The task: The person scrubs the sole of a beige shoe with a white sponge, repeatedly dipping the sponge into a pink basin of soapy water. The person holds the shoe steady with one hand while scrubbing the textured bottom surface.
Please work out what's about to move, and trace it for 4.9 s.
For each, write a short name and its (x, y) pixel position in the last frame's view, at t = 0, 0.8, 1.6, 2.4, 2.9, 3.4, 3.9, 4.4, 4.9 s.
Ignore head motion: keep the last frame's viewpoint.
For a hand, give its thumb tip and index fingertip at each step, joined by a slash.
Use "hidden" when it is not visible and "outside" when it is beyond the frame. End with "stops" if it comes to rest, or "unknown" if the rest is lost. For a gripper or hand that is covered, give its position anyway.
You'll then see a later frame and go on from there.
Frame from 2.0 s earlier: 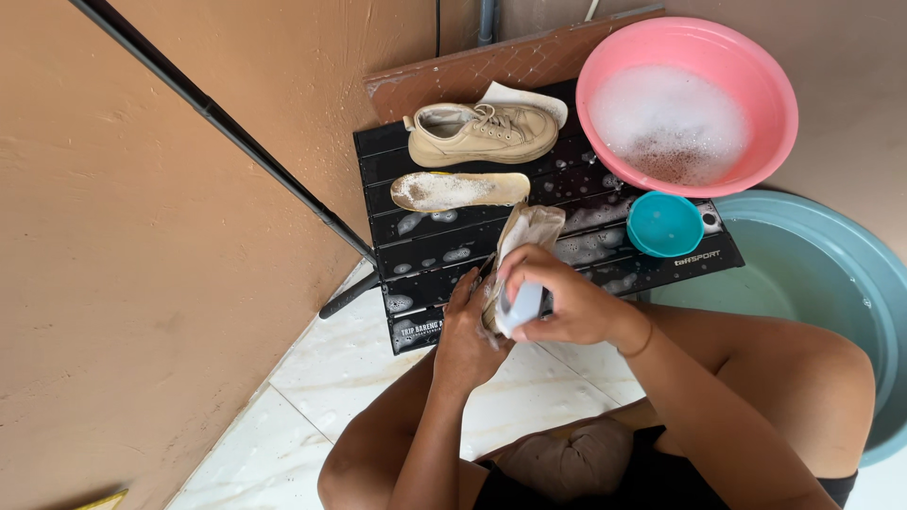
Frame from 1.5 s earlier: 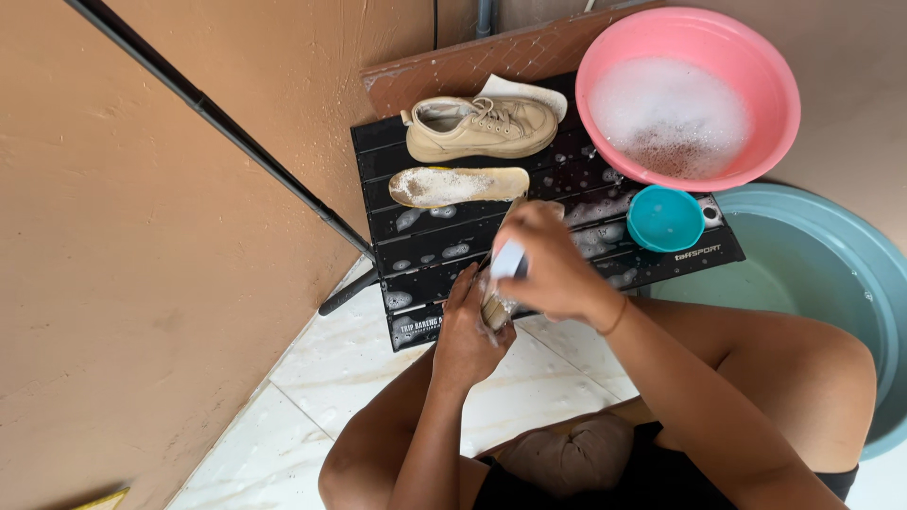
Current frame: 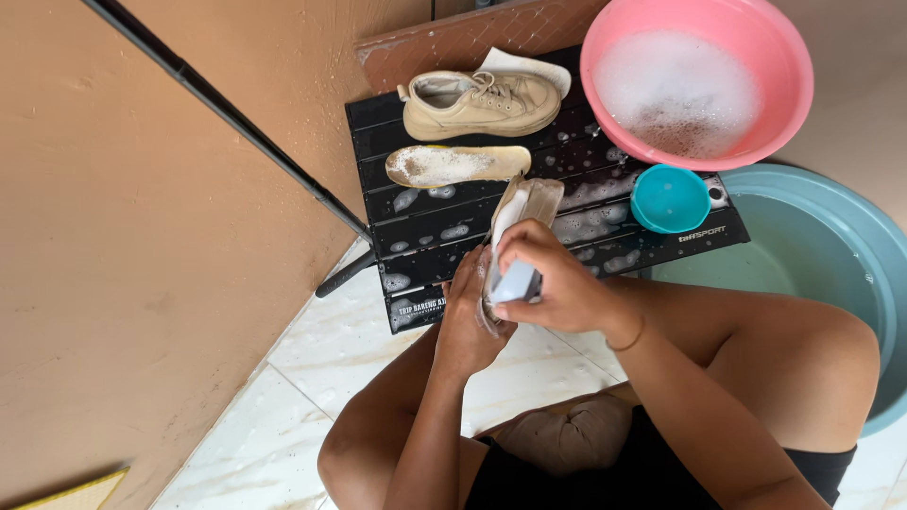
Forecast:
soapy beige sneaker: (513, 241) (510, 252) (515, 246) (506, 249) (510, 250) (512, 244) (509, 243) (516, 246) (506, 260)
white scrubbing brush: (516, 282) (538, 213) (529, 284) (526, 237) (541, 235) (538, 271) (526, 247) (600, 243) (637, 259)
left hand: (510, 317)/(493, 249) (508, 314)/(494, 249) (511, 318)/(498, 252) (509, 314)/(500, 251) (507, 316)/(501, 254) (507, 314)/(499, 251) (504, 313)/(494, 252) (517, 308)/(496, 249) (505, 233)/(538, 226)
right hand: (494, 309)/(500, 275) (515, 225)/(541, 200) (504, 313)/(520, 275) (507, 259)/(521, 227) (519, 260)/(532, 228) (520, 299)/(531, 264) (506, 262)/(526, 237) (588, 241)/(604, 224) (637, 250)/(644, 237)

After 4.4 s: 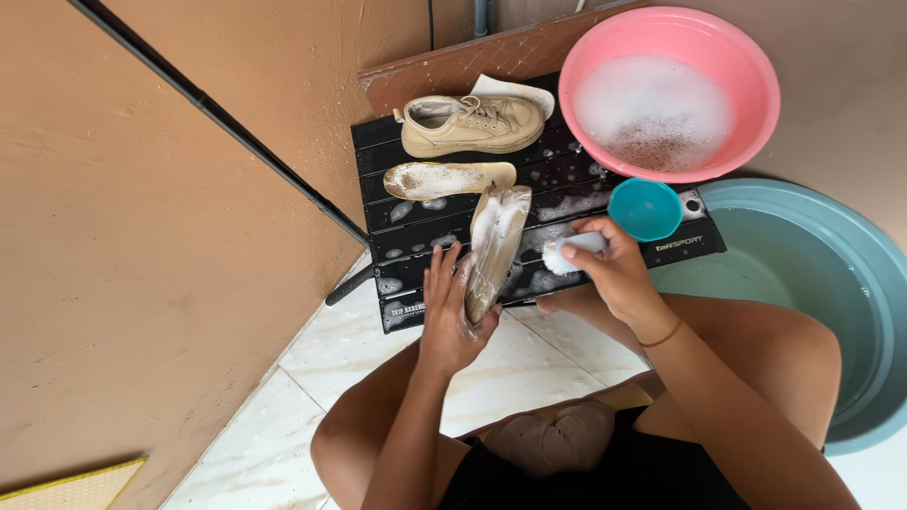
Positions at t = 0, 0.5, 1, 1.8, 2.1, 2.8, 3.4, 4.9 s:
soapy beige sneaker: (493, 252) (489, 267) (481, 277) (494, 278) (491, 283) (497, 281) (502, 259) (494, 286)
white scrubbing brush: (574, 251) (605, 265) (637, 150) (630, 137) (506, 232) (515, 218) (492, 302) (535, 221)
left hand: (495, 310)/(474, 255) (487, 242)/(519, 236) (456, 292)/(440, 266) (497, 307)/(467, 282) (516, 319)/(476, 272) (519, 319)/(477, 271) (513, 321)/(476, 271) (497, 332)/(479, 265)
right hand: (562, 249)/(578, 234) (604, 257)/(612, 245) (618, 154)/(650, 138) (624, 127)/(645, 120) (494, 245)/(496, 220) (500, 234)/(511, 209) (489, 321)/(480, 297) (523, 225)/(533, 200)

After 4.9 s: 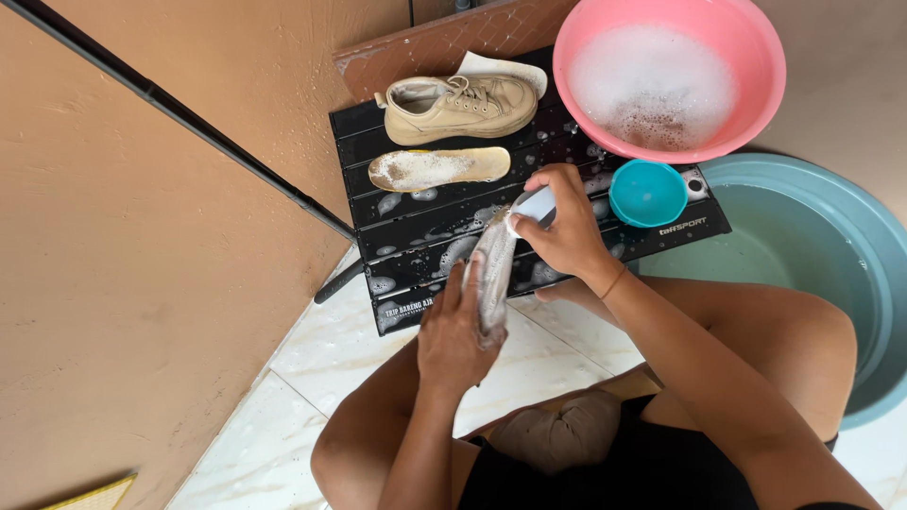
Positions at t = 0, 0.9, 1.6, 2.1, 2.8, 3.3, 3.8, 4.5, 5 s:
soapy beige sneaker: (490, 280) (494, 273) (486, 274) (487, 278) (482, 304) (476, 300) (488, 279) (482, 288) (487, 277)
white scrubbing brush: (531, 210) (528, 202) (507, 253) (508, 224) (477, 274) (480, 272) (516, 217) (494, 267) (522, 222)
left hand: (496, 328)/(474, 259) (497, 322)/(487, 254) (497, 323)/(483, 252) (507, 315)/(462, 262) (495, 309)/(464, 270) (488, 307)/(464, 266) (497, 306)/(468, 261) stops
right hand: (519, 215)/(529, 187) (507, 209)/(519, 188) (484, 270)/(492, 238) (485, 232)/(502, 208) (458, 296)/(458, 268) (460, 285)/(466, 257) (494, 222)/(513, 198) (463, 282)/(476, 249) (501, 228)/(513, 208)

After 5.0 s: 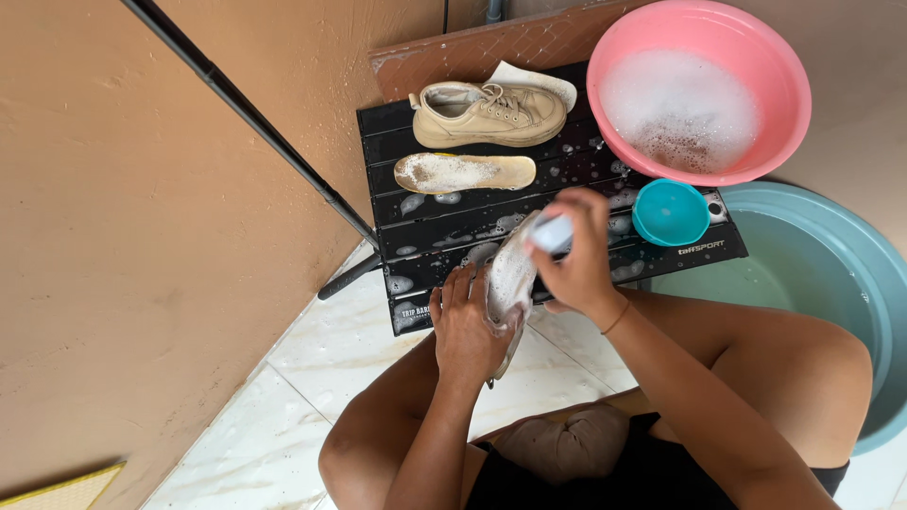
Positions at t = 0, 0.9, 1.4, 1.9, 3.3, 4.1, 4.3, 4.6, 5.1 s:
soapy beige sneaker: (509, 286) (503, 292) (502, 313) (510, 285) (503, 294) (508, 287) (500, 298) (502, 283) (504, 292)
white scrubbing brush: (551, 234) (529, 260) (504, 287) (547, 224) (516, 252) (536, 212) (513, 254) (539, 213) (532, 224)
right hand: (529, 238)/(544, 219) (505, 266)/(517, 238) (482, 312)/(481, 283) (525, 230)/(545, 201) (498, 279)/(501, 225) (512, 221)/(537, 193) (489, 269)/(503, 236) (512, 222)/(536, 196) (517, 243)/(528, 215)

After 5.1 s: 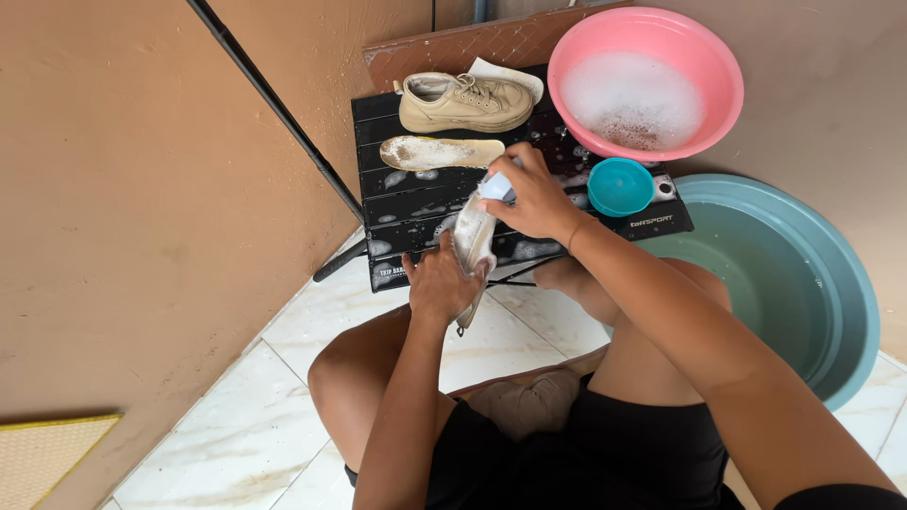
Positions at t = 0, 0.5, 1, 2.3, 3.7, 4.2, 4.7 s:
soapy beige sneaker: (473, 249) (488, 259) stops
white scrubbing brush: (497, 186) (482, 193) (504, 182) (504, 164) stops
left hand: (487, 266)/(450, 236) (501, 279)/(468, 248) (497, 273)/(470, 245) (479, 264)/(462, 241) (487, 268)/(466, 243) stops
right hand: (484, 203)/(494, 177) (470, 213)/(471, 174) (487, 204)/(491, 171) (493, 166)/(500, 147) (497, 171)/(503, 145) (492, 182)/(495, 152) (501, 177)/(499, 154)

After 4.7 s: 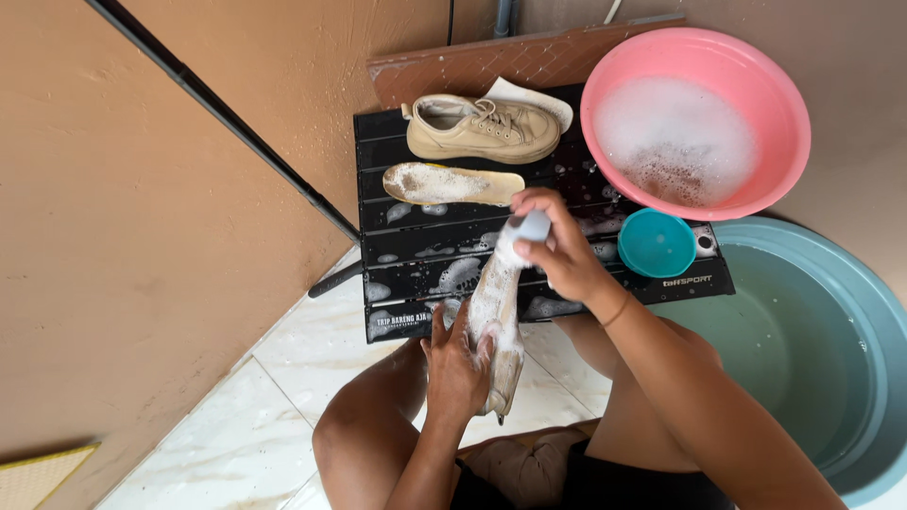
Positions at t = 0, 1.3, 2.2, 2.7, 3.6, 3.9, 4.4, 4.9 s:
white scrubbing brush: (527, 234) (525, 220) (519, 240) (532, 222) (536, 217) (535, 215) (528, 221) (508, 257)
right hand: (518, 245)/(518, 216) (513, 229)/(512, 202) (512, 260)/(503, 223) (513, 232)/(518, 206) (519, 230)/(531, 195) (516, 227)/(529, 192) (509, 235)/(512, 197) (495, 286)/(485, 237)

